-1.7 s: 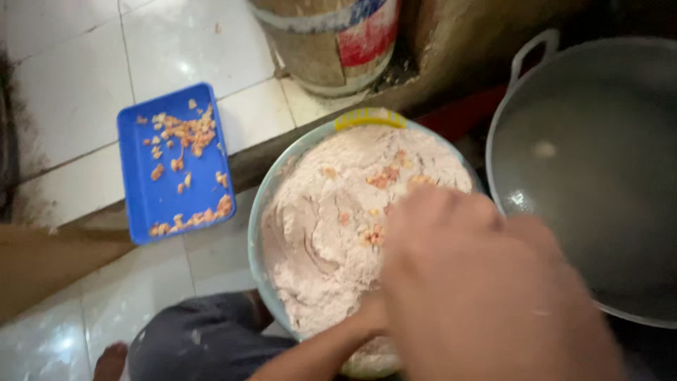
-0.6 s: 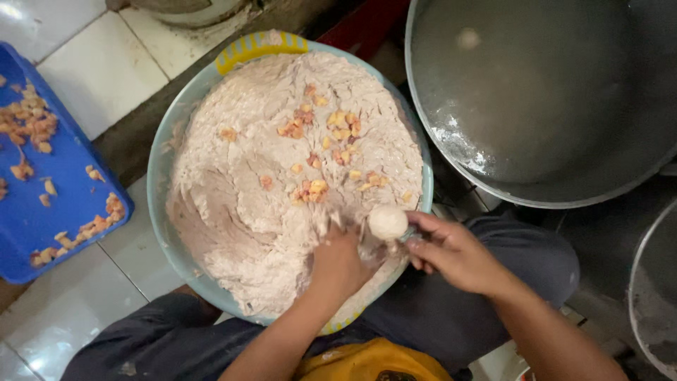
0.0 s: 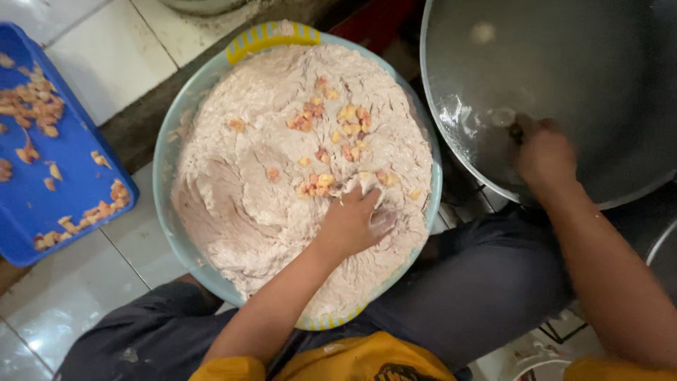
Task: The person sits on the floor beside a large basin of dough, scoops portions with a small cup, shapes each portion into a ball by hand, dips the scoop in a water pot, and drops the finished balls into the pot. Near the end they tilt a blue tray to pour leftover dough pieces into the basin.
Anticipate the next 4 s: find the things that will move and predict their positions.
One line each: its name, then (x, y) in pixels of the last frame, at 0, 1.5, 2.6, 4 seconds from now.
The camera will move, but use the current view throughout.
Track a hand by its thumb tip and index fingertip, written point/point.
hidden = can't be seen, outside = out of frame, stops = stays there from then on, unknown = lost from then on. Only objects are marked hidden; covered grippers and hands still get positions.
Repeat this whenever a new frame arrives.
small metal scoop with black handle: (511, 126) (418, 236) (491, 160) (506, 126)
left hand: (398, 217)/(381, 188) (405, 239)/(395, 221) (378, 220)/(378, 212) (342, 211)/(325, 192)
right hand: (503, 132)/(511, 104) (419, 250)/(407, 214) (489, 175)/(497, 157) (502, 137)/(508, 108)

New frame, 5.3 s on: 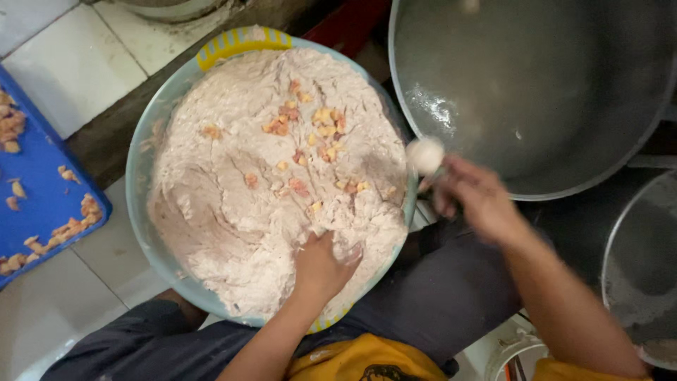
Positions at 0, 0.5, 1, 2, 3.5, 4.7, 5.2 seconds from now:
small metal scoop with black handle: (436, 169) (444, 174) (382, 242) (404, 220) (414, 197) (377, 235) (460, 139)
pale dough ball: hidden (350, 229) (364, 232) hidden hidden hidden hidden
pale dough ball: hidden hidden hidden hidden (360, 216) (356, 233) hidden
left hand: (360, 247)/(336, 230) (372, 229)/(359, 219) (373, 253)/(345, 214) (378, 231)/(359, 221) (382, 219)/(367, 202) (331, 243)/(309, 225) (321, 257)/(314, 236)
right hand: (444, 178)/(426, 164) (452, 191)/(444, 175) (388, 251)/(370, 227) (417, 236)/(407, 209) (423, 215)/(416, 196) (386, 249)/(367, 215) (466, 161)/(472, 145)

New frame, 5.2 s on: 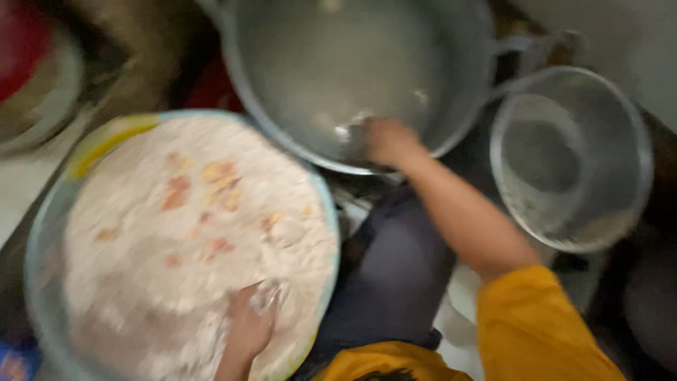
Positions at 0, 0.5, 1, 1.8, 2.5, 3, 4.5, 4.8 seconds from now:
small metal scoop with black handle: (358, 133) (352, 132) (332, 189) (325, 192) (314, 223) (328, 179) (351, 130) (364, 119)
pale dough ball: hidden hidden (285, 230) (309, 189) hidden hidden hidden hidden
pale dough ball: hidden hidden hidden hidden (293, 234) (312, 173) hidden hidden
left hand: (283, 292)/(269, 276) (281, 250)/(267, 235) (301, 231)/(291, 226) (313, 245)/(282, 233) (307, 229)/(290, 224) (313, 255)/(283, 243) (316, 265)/(295, 258) (312, 244)/(303, 249)
right hand: (371, 149)/(370, 134) (369, 147)/(364, 131) (342, 202)/(335, 191) (332, 197)/(314, 179) (330, 232)/(311, 207) (332, 182)/(318, 178) (346, 127)/(336, 119) (358, 130)/(352, 108)

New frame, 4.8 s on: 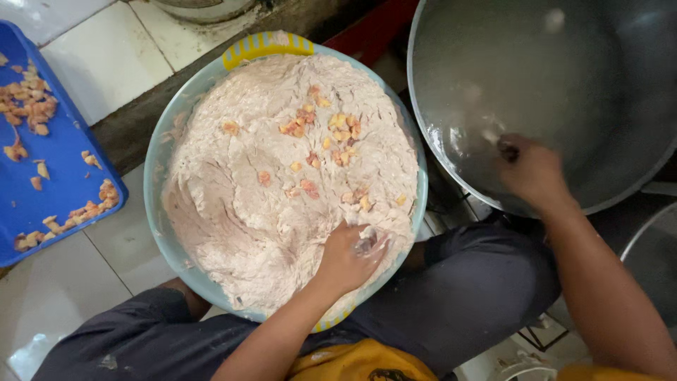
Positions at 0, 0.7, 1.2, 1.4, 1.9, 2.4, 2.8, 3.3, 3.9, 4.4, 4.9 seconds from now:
small metal scoop with black handle: (501, 146) (394, 247) (490, 144) (504, 142) (415, 205) (424, 199) (430, 199) (432, 202) (380, 228) (409, 191) (475, 122)
pale dough ball: hidden (377, 237) (477, 133) hidden hidden hidden hidden hidden hidden hidden hidden
pale dough ball: hidden hidden hidden hidden hidden hidden hidden hidden (355, 229) (395, 185) hidden
left hand: (389, 238)/(377, 237) (389, 250)/(378, 232) (381, 252)/(370, 241) (385, 237)/(375, 226) (389, 241)/(363, 192) (391, 229)/(379, 216) (392, 229)/(372, 208) (376, 210)/(373, 207) (371, 228)/(357, 217) (298, 223)/(238, 206) (251, 193)/(243, 198)
right hand: (489, 154)/(494, 129) (400, 257)/(386, 229) (487, 149)/(482, 131) (497, 150)/(503, 131) (423, 226)/(416, 196) (425, 217)/(423, 188) (428, 209)/(425, 183) (432, 211)/(433, 194) (394, 254)/(387, 212) (415, 198)/(402, 191) (459, 123)/(477, 90)

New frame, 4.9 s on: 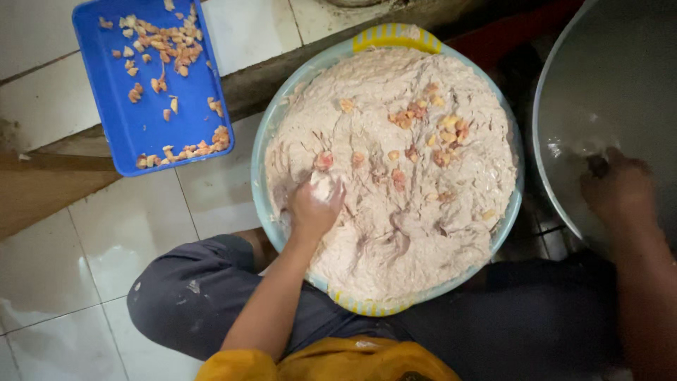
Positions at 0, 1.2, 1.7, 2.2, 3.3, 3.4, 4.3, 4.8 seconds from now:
small metal scoop with black handle: (596, 159) (519, 241) (460, 262) (598, 186) (563, 216) (558, 220) (474, 260) (603, 147)
pale dough ball: hidden (432, 234) (442, 249) hidden hidden hidden hidden hidden
pale dough ball: hidden hidden hidden hidden (436, 235) (438, 236) (457, 244) (608, 112)
left hand: (347, 172)/(335, 175) (454, 254)/(442, 221) (442, 266)/(426, 237) (452, 271)/(448, 234) (452, 247)/(433, 229) (452, 228)/(436, 219) (458, 258)/(439, 231) (359, 201)/(321, 194)
right hand: (576, 156)/(608, 126) (522, 268)/(524, 244) (457, 273)/(446, 236) (581, 188)/(601, 173) (562, 233)/(581, 213) (557, 239)/(577, 220) (469, 265)/(457, 233) (602, 133)/(594, 114)

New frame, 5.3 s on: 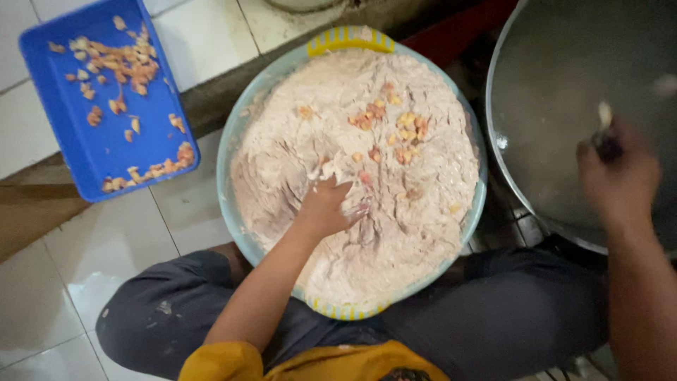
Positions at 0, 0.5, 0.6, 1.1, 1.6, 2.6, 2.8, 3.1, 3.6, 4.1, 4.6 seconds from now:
small metal scoop with black handle: (606, 131) (551, 186) (496, 212) (442, 232) (440, 217) (568, 142) hidden hidden hidden hidden (548, 156)
pale dough ball: hidden (390, 210) (392, 215) (405, 230) (410, 219) hidden hidden hidden hidden hidden hidden
left hand: (374, 204)/(356, 185) (414, 223)/(405, 206) (415, 231)/(406, 213) (421, 239)/(407, 216) (399, 257)/(388, 230) (364, 219)/(356, 193) (359, 221)/(349, 198) (380, 227)/(371, 212) (340, 202)/(321, 185) (352, 224)/(332, 222) (406, 208)/(396, 189)
right hand: (578, 138)/(606, 115) (542, 205)/(551, 188) (506, 237)/(500, 226) (449, 257)/(447, 214) (444, 231)/(442, 194) (570, 139)/(574, 105) (569, 137)/(574, 116) (532, 171)/(560, 160) (538, 171)/(571, 148) (529, 161)/(557, 139) (537, 170)/(553, 149)

